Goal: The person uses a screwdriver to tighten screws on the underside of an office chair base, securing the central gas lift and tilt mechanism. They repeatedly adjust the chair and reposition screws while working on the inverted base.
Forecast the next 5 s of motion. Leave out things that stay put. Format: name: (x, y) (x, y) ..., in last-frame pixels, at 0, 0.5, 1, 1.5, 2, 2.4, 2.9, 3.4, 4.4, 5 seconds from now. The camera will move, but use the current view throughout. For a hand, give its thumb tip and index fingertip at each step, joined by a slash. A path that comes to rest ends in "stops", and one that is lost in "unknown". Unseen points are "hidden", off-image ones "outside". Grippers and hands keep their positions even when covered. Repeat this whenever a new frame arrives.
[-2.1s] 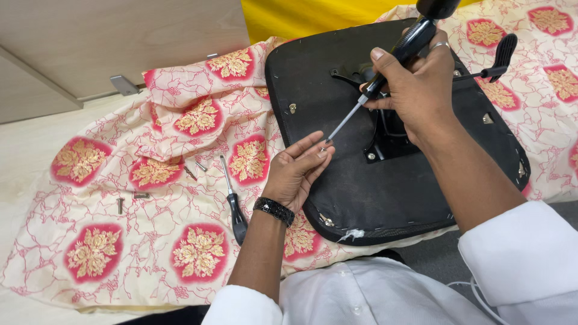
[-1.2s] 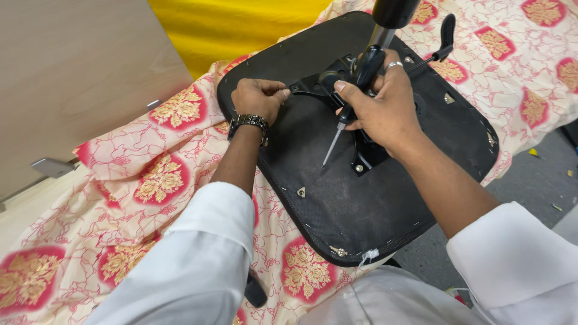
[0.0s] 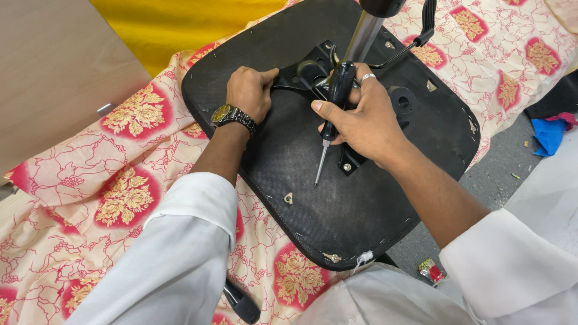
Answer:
silver screw: (272, 82) (273, 84) (273, 82) (273, 81) (273, 81) (273, 81) (273, 81) hidden hidden (256, 63)
left hand: (270, 79)/(277, 69) (267, 79)/(273, 69) (270, 82)/(279, 74) (265, 71)/(271, 61) (269, 82)/(278, 74) (271, 78)/(281, 72) (266, 68)/(272, 58) (270, 81)/(272, 75) (268, 80)/(274, 73) (250, 63)/(249, 57)

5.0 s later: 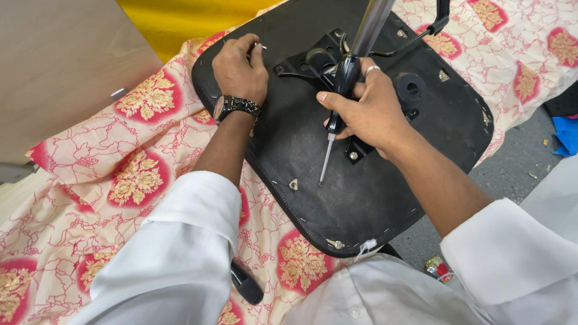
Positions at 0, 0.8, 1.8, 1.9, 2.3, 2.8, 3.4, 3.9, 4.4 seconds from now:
black-handled Phillips screwdriver: (338, 117) (306, 162) (296, 174) (296, 173) (290, 167) (288, 164) (290, 163) (292, 164) (297, 172)
silver screw: (262, 46) (267, 80) (151, 229) (162, 234) (156, 231) stops
left hand: (257, 46)/(256, 40) (258, 76)/(256, 70) (156, 238)/(134, 241) (138, 243)/(115, 245) outside outside outside outside (173, 301)/(192, 314)
right hand: (323, 96)/(342, 74) (287, 144)/(305, 128) (281, 163)/(294, 149) (281, 162)/(294, 147) (275, 160)/(293, 137) (269, 158)/(285, 140) (271, 157)/(287, 137) (274, 158)/(294, 134) (282, 161)/(293, 152)

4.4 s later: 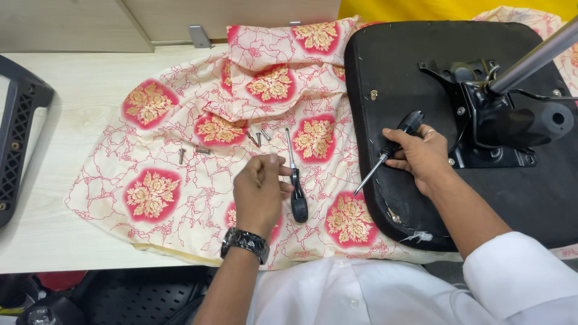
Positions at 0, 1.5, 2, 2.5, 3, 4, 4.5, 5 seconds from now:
black-handled Phillips screwdriver: (390, 150) (285, 191) (288, 177) stops
left hand: (272, 159)/(282, 170) (287, 209)/(285, 214) (288, 206)/(280, 198) (385, 204)/(383, 197) (488, 186)/(468, 155) (516, 178)/(469, 150) (345, 182)/(325, 180) (325, 209)/(310, 200)
right hand: (387, 130)/(398, 132) (413, 226)/(411, 218) (398, 216)/(395, 209) (491, 191)/(488, 189) (531, 186)/(558, 156) (549, 184)/(567, 156) (541, 185)/(559, 154) (528, 193)/(555, 168)

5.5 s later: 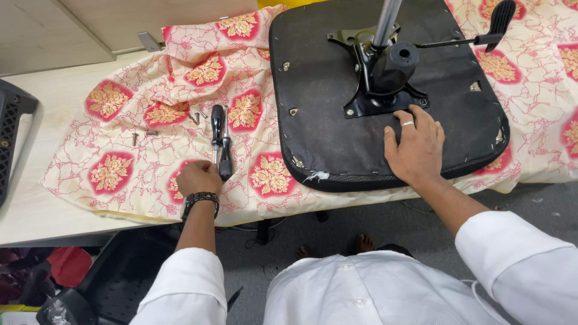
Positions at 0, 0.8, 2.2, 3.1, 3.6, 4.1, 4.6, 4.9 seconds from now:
black-handled Phillips screwdriver: (217, 140) (222, 133) (386, 145) (372, 131) (345, 126) (321, 115) (302, 91) (300, 90)
left hand: (214, 166)/(210, 165) (211, 158)/(218, 160) (364, 141)/(360, 156) (371, 108)/(370, 114) (344, 127)/(344, 124) (308, 121)/(300, 120) (274, 92)/(269, 88) (270, 87)/(268, 87)
right hand: (387, 132)/(399, 113) (383, 144)/(397, 119) (423, 128)/(425, 145) (390, 140)/(381, 152) (352, 132)/(352, 148) (344, 97)/(338, 103) (323, 79)/(314, 85) (317, 78)/(308, 84)

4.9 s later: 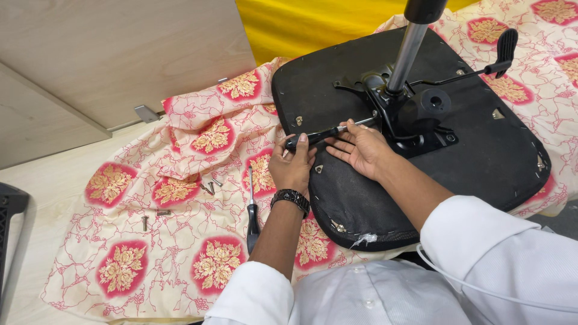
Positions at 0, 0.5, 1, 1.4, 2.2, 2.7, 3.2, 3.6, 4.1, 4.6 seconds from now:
black-handled Phillips screwdriver: (330, 133) (329, 129) (328, 126) (328, 121) (326, 114) (325, 111) (327, 108) (323, 108) (316, 104) (314, 112)
left hand: (304, 137)/(296, 136) (303, 132)/(296, 131) (282, 131)/(289, 125) (290, 121)/(289, 120) (292, 107)/(286, 111) (296, 108)/(289, 102) (299, 99)/(294, 113) (295, 96)/(293, 105) (325, 100)/(318, 102) (324, 105)/(319, 108)
right hand: (350, 120)/(340, 127) (348, 115)/(339, 123) (352, 112)/(345, 116) (354, 109)/(347, 112) (361, 106)/(353, 111) (363, 106)/(353, 110) (359, 104)/(346, 113) (350, 121)/(353, 103) (357, 118)/(353, 104) (354, 118)/(353, 108)

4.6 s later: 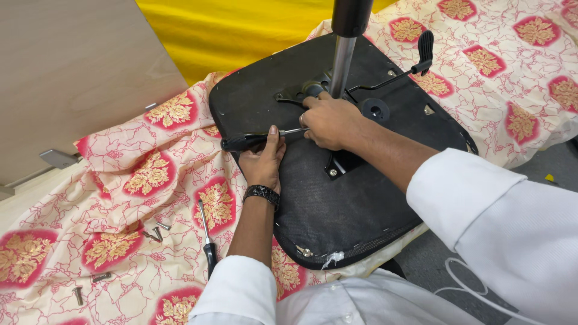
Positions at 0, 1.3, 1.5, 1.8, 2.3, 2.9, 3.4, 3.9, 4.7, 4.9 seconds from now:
black-handled Phillips screwdriver: (266, 136) (272, 131) (273, 127) (273, 122) (274, 129) (277, 122) (280, 115) stops
left hand: (275, 129)/(270, 131) (284, 130)/(245, 121) (264, 113)/(257, 111) (228, 118)/(234, 109) (225, 129)/(229, 117) (248, 111)/(232, 113) (246, 99)/(237, 99) (251, 87)/(254, 86) (249, 89)/(249, 82) (244, 100)/(245, 87)
right hand: (308, 138)/(305, 127) (293, 164)/(299, 129) (292, 164)/(298, 131) (293, 163)/(299, 134) (293, 164)/(298, 136) (294, 163)/(298, 137) (293, 163)/(297, 137) (293, 165)/(297, 139) (295, 171)/(297, 146) (295, 172)/(296, 146)

